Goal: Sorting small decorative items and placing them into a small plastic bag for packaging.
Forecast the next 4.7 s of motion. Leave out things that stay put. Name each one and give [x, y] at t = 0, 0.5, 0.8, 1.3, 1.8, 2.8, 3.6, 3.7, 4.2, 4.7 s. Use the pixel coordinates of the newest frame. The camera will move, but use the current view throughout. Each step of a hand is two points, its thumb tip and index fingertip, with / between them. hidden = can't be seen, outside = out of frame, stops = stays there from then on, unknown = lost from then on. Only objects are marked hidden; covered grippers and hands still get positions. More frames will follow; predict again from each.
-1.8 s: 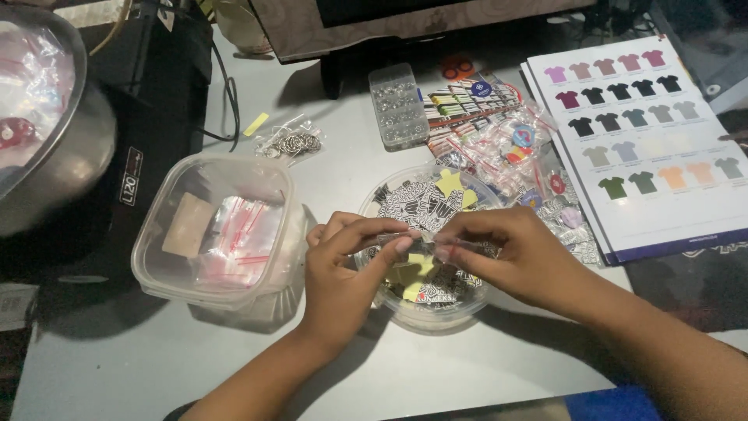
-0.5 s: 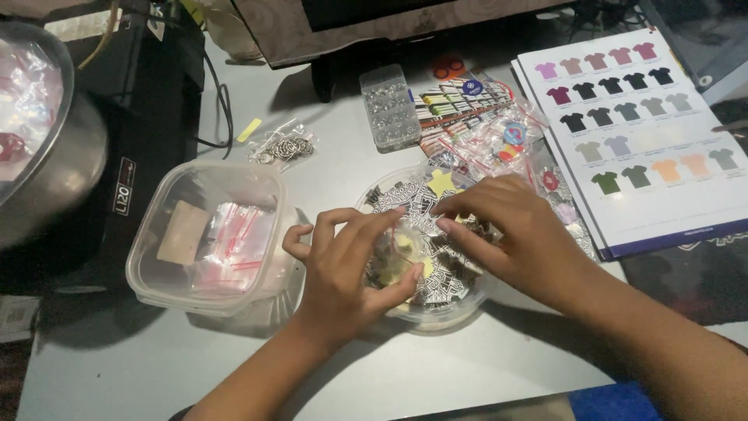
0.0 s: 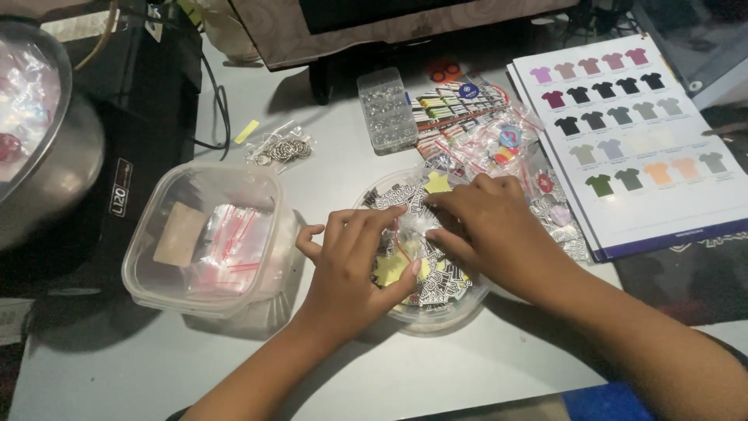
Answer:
small clear zip bag with red seal: [400, 246] [397, 245] [396, 246] [393, 247] [404, 255] [411, 268] [417, 266] [406, 259] [400, 251] [406, 247]
black-and-white patterned shirt-shaped cutout: hidden hidden [446, 202] [451, 232] [454, 236] [434, 240] [427, 256] [413, 255] [400, 251] [405, 247]
left hand: [414, 266]/[404, 216] [414, 266]/[404, 216] [415, 267]/[403, 216] [413, 255]/[397, 213] [419, 263]/[406, 220] [431, 281]/[417, 230] [446, 288]/[421, 229] [436, 283]/[402, 215] [408, 259]/[405, 244] [394, 242]/[391, 240]
right hand: [429, 237]/[427, 205] [441, 225]/[451, 215] [455, 214]/[440, 190] [431, 238]/[444, 247] [439, 243]/[463, 251] [426, 259]/[408, 231] [420, 264]/[430, 262] [421, 255]/[434, 252] [426, 247]/[435, 245] [425, 252]/[416, 247]

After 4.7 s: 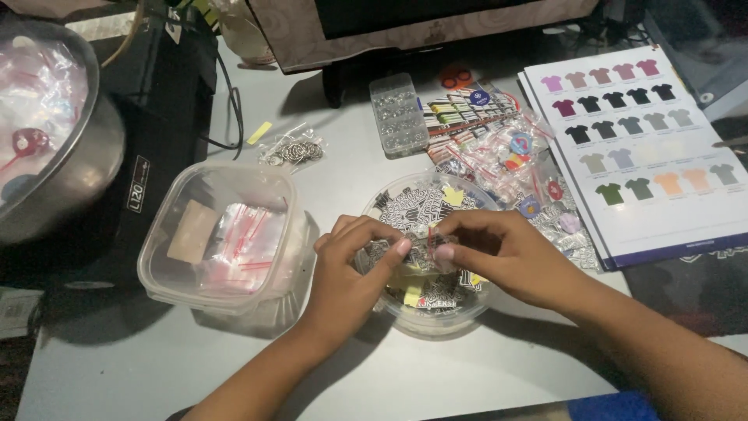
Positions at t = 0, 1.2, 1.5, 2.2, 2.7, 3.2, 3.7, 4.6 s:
left hand: [407, 244]/[403, 242] [414, 253]/[396, 207] [412, 251]/[394, 207] [409, 246]/[386, 213] [409, 250]/[395, 219] [411, 249]/[402, 223] [406, 247]/[399, 223] [419, 266]/[399, 252]
right hand: [438, 255]/[428, 250] [441, 250]/[449, 251] [447, 240]/[446, 242] [450, 240]/[461, 238] [447, 244]/[461, 243] [452, 235]/[456, 237] [448, 239]/[430, 223] [443, 251]/[435, 241]

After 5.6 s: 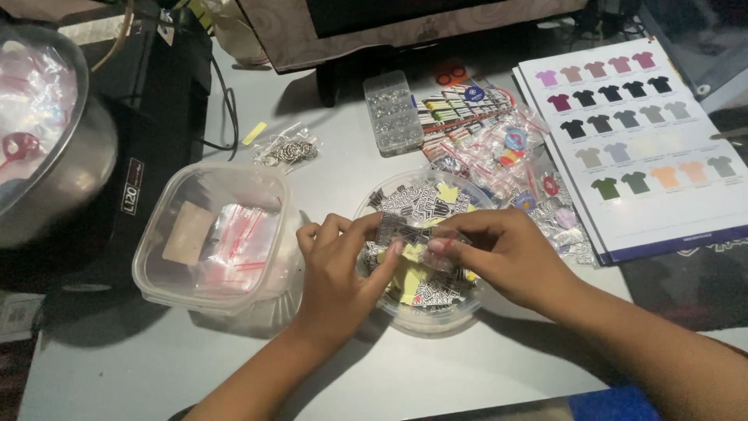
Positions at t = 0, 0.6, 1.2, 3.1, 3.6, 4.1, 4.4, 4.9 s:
small clear zip bag with red seal: [411, 240] [411, 238] [404, 227] [477, 166] stops
black-and-white patterned shirt-shaped cutout: [407, 235] [406, 235] [398, 227] [476, 166] stops
small clear zip bag with red seal: hidden hidden hidden hidden hidden [229, 246] [219, 224] [387, 220]
left hand: [398, 248]/[385, 222] [404, 253]/[394, 216] [392, 238]/[381, 218] [274, 372]/[338, 295] [238, 265]/[235, 249] [233, 263]/[183, 269] [193, 223]/[200, 224] [370, 232]/[373, 224]
right hand: [437, 246]/[426, 234] [433, 239]/[435, 235] [439, 237]/[433, 227] [458, 150]/[458, 129] [458, 196]/[456, 181] [457, 200]/[456, 186] [482, 186]/[481, 176] [509, 159]/[535, 152]

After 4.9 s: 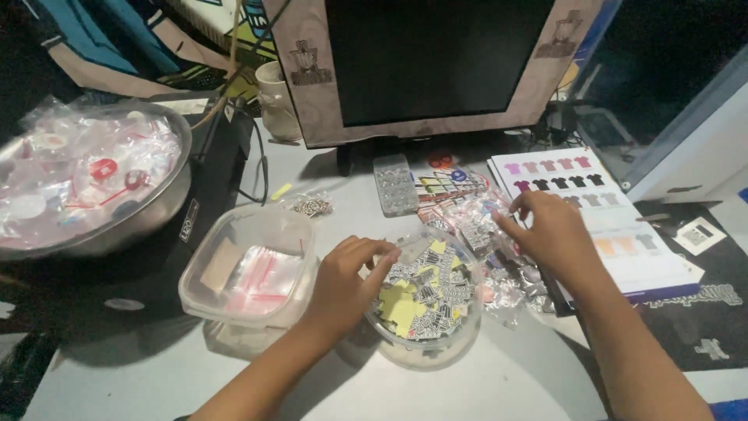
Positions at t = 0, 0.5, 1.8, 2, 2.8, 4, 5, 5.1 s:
small clear zip bag with red seal: [407, 249] [425, 263] [418, 273] [415, 272] [424, 290] [424, 301] stops
left hand: [394, 257]/[396, 252] [408, 268]/[412, 264] [399, 271]/[399, 260] [396, 260]/[397, 258] [436, 304]/[419, 293] [420, 302]/[428, 294] [430, 310]/[415, 305] [425, 306]/[414, 308]
right hand: [493, 217]/[511, 214] [441, 275]/[439, 265] [444, 266]/[439, 267] [442, 269]/[440, 267] [434, 283]/[438, 282] [431, 298]/[435, 298] [432, 301]/[431, 306] [433, 299]/[433, 309]

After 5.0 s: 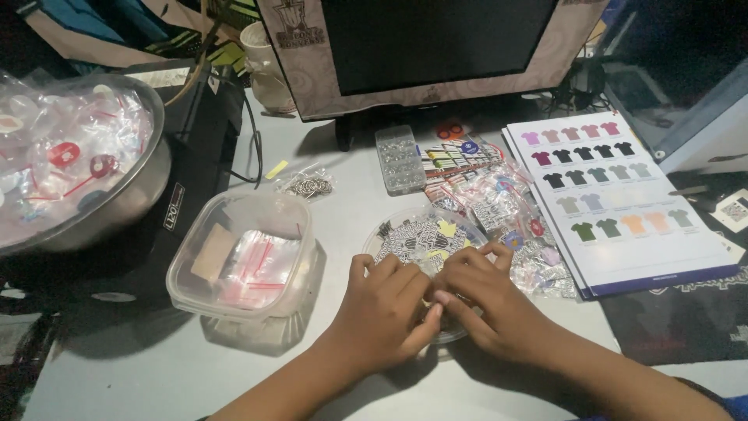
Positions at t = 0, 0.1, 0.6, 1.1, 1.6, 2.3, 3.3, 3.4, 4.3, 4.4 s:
left hand: [437, 306]/[420, 300] [431, 300]/[419, 303] [435, 311]/[418, 323] [433, 313]/[415, 326] [430, 311]/[413, 326] [432, 296]/[431, 301] [427, 298]/[419, 301] [429, 301]/[416, 306] [446, 317]/[434, 253] [444, 305]/[439, 253]
right hand: [439, 296]/[438, 300] [441, 293]/[441, 302] [440, 303]/[450, 313] [441, 309]/[453, 319] [446, 307]/[455, 317] [446, 295]/[444, 305] [439, 301]/[444, 307] [441, 302]/[446, 310] [444, 279]/[450, 286] [444, 281]/[448, 290]

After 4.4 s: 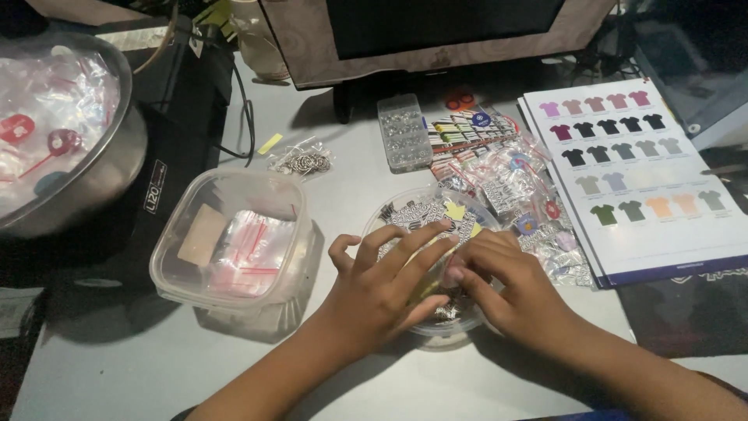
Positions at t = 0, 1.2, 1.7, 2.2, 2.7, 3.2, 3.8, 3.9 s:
small clear zip bag with red seal: [442, 278] [428, 283] [421, 242] [416, 226] [417, 233] [416, 237] [407, 241] [406, 241]
left hand: [451, 296]/[448, 241] [431, 275]/[431, 265] [435, 268]/[409, 207] [438, 245]/[419, 204] [431, 249]/[423, 225] [430, 250]/[424, 225] [429, 250]/[419, 219] [429, 250]/[418, 222]
right hand: [452, 271]/[456, 280] [438, 296]/[438, 284] [446, 254]/[439, 244] [441, 222]/[431, 226] [430, 244]/[426, 237] [431, 250]/[431, 243] [431, 255]/[430, 240] [435, 252]/[429, 237]

